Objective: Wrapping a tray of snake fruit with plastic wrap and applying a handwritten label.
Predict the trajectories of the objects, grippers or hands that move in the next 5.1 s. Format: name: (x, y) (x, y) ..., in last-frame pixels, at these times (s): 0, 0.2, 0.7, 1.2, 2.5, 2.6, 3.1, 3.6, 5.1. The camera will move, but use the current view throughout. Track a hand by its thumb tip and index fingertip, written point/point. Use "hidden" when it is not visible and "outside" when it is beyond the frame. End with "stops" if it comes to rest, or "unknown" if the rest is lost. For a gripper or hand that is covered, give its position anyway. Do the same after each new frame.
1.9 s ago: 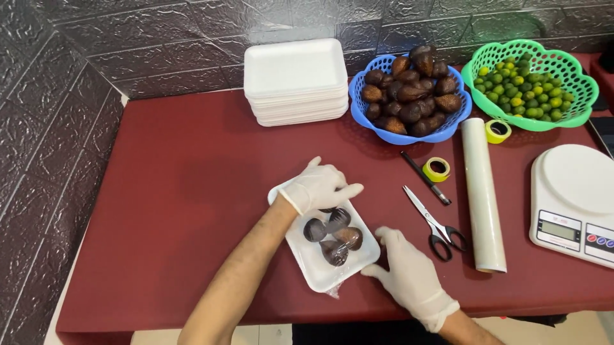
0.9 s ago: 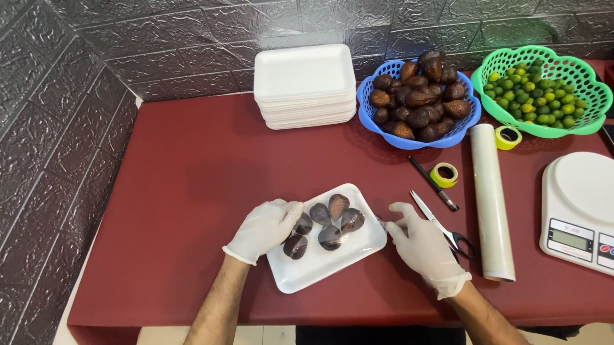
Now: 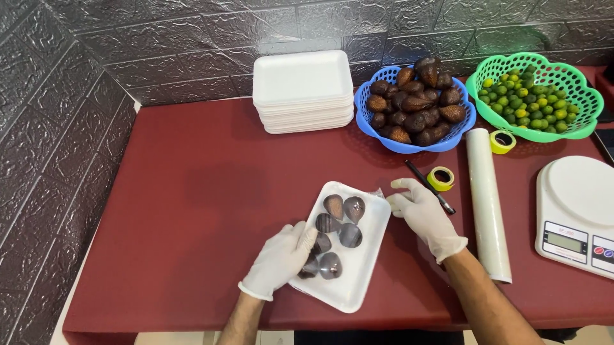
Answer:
plastic-wrapped white tray of snake fruit: (338, 246) (346, 246) (360, 245) (359, 245) (358, 245) (358, 245) (358, 243) (357, 239) (359, 247)
left hand: (313, 228)/(307, 246) (321, 236)/(310, 248) (323, 239)/(329, 236) (325, 194)/(331, 195) (314, 174)/(319, 176) (314, 175)/(320, 177) (317, 186)/(321, 183) (315, 175)/(317, 174) (314, 174)/(326, 180)
right hand: (396, 200)/(389, 187) (388, 188)/(382, 178) (373, 179)/(366, 172) (356, 175)/(347, 179) (347, 173)/(341, 175) (352, 177)/(348, 177) (355, 177)/(354, 176) (352, 168)/(350, 166) (354, 189)/(346, 191)

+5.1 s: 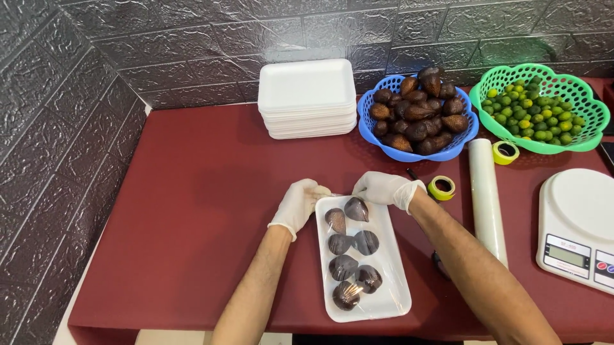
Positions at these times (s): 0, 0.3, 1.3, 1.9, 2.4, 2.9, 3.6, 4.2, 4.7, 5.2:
plastic-wrapped white tray of snake fruit: (362, 257) (363, 257) (362, 253) (361, 252) (360, 249) (361, 242) (358, 241) (353, 232) stops
left hand: (319, 182)/(330, 188) (331, 201)/(331, 198) (321, 197)/(325, 196) (322, 196)/(325, 193) (324, 194)/(327, 195) (317, 217)/(315, 208) (311, 276)/(307, 252) (291, 213)/(295, 203) (314, 184)/(321, 178) (337, 173)/(354, 168)
right hand: (358, 198)/(350, 200) (355, 196)/(352, 200) (356, 189)/(358, 191) (352, 190)/(357, 191) (355, 189)/(364, 191) (378, 189)/(374, 176) (399, 190)/(394, 182) (422, 238)/(421, 235) (398, 281)/(400, 272) (363, 302)/(362, 293)

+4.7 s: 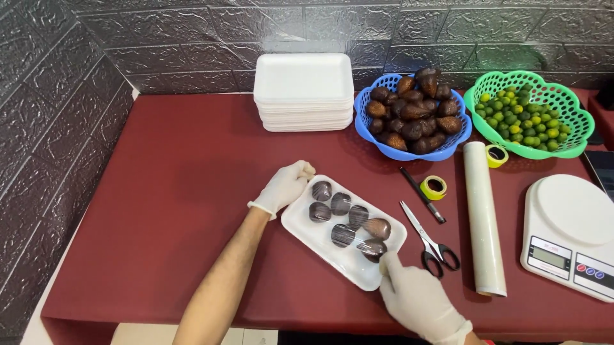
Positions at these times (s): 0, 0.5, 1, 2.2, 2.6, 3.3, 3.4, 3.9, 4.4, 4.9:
left hand: (307, 180)/(313, 174) (331, 170)/(347, 165) (346, 173)/(365, 171) (322, 175)/(319, 176) (320, 176)/(321, 176) (319, 176)/(322, 176) (319, 176)/(322, 177) (320, 177)/(323, 176) (320, 178)/(324, 175) (318, 175)/(323, 171)
right hand: (386, 279)/(388, 271) (351, 299)/(350, 291) (330, 299)/(325, 292) (376, 184)/(372, 180) (374, 183)/(367, 179) (372, 178)/(368, 181) (372, 171)/(367, 174) (372, 183)/(368, 185) (371, 167)/(368, 172) (368, 170)/(367, 171)

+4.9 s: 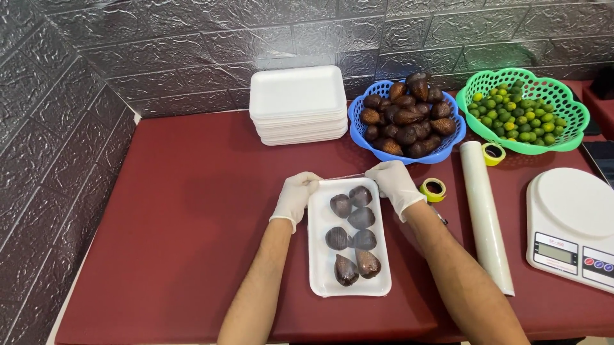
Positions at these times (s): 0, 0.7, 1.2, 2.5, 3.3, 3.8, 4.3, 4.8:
left hand: (318, 185)/(322, 181) (322, 180)/(324, 177) (327, 183)/(330, 178) (327, 190)/(332, 186) (323, 186)/(326, 188) (321, 191)/(322, 188) (318, 186)/(322, 183) (335, 170)/(343, 182)
right hand: (367, 176)/(366, 177) (359, 181)/(354, 179) (362, 187)/(355, 184) (362, 193)/(360, 190) (364, 183)/(362, 182) (362, 190)/(359, 190) (371, 183)/(368, 177) (385, 302)/(399, 289)

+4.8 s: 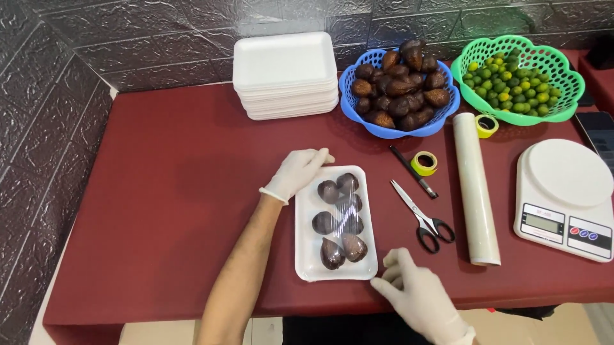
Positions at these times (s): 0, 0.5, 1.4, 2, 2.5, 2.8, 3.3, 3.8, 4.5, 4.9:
plastic-wrapped white tray of snake fruit: (335, 223) (337, 224) (327, 208) stops
roll of yellow labels: (424, 164) (424, 164) (424, 164) (424, 164) (424, 164) (424, 164) (422, 163) (417, 163) (343, 194) (354, 188)
left hand: (324, 149)/(333, 162) (325, 146)/(330, 166) (270, 188)/(267, 193) (258, 196)/(266, 195) (252, 210)/(263, 204) (258, 208)/(266, 201) (262, 205)/(257, 184) (359, 190)/(368, 165) (342, 202)/(346, 183) (349, 190)/(364, 169)
right hand: (375, 284)/(390, 270) (387, 262)/(396, 251) (377, 185)/(382, 166) (376, 200)/(385, 178) (393, 195)/(393, 182) (390, 197)/(389, 181) (427, 177)/(427, 158) (422, 176)/(421, 172) (366, 202)/(364, 191) (362, 196)/(356, 185)

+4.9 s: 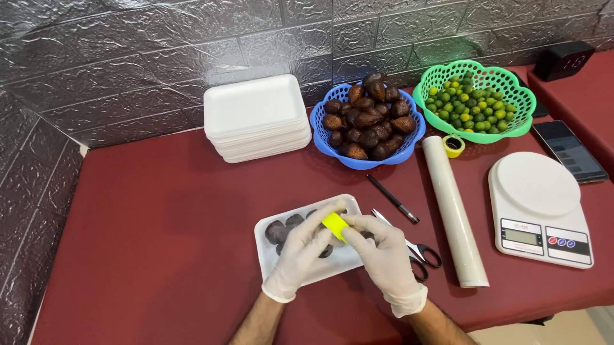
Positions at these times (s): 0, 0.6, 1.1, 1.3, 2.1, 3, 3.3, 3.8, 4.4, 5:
roll of yellow labels: (334, 226) (330, 230) (338, 241) (333, 248) (344, 251) (312, 213) stops
black pen: (392, 198) (385, 194) (355, 194) (348, 187) (378, 175) (374, 241) (371, 245) (370, 247) stops
clear pen cap: (410, 215) hidden hidden hidden hidden (303, 194) (306, 196) stops
left hand: (328, 231)/(341, 205) (334, 232)/(341, 212) (344, 247)/(351, 221) (338, 252)/(351, 232) (350, 258)/(362, 242) (313, 216)/(319, 196) (315, 213)/(322, 198) (320, 214)/(326, 202) stops
right hand: (343, 231)/(337, 220) (393, 208)/(401, 203) (351, 205)/(343, 176) (331, 212)/(335, 209) (366, 183)/(359, 198) (335, 229)/(335, 232) (335, 230)/(341, 233) (331, 231)/(340, 237) stops

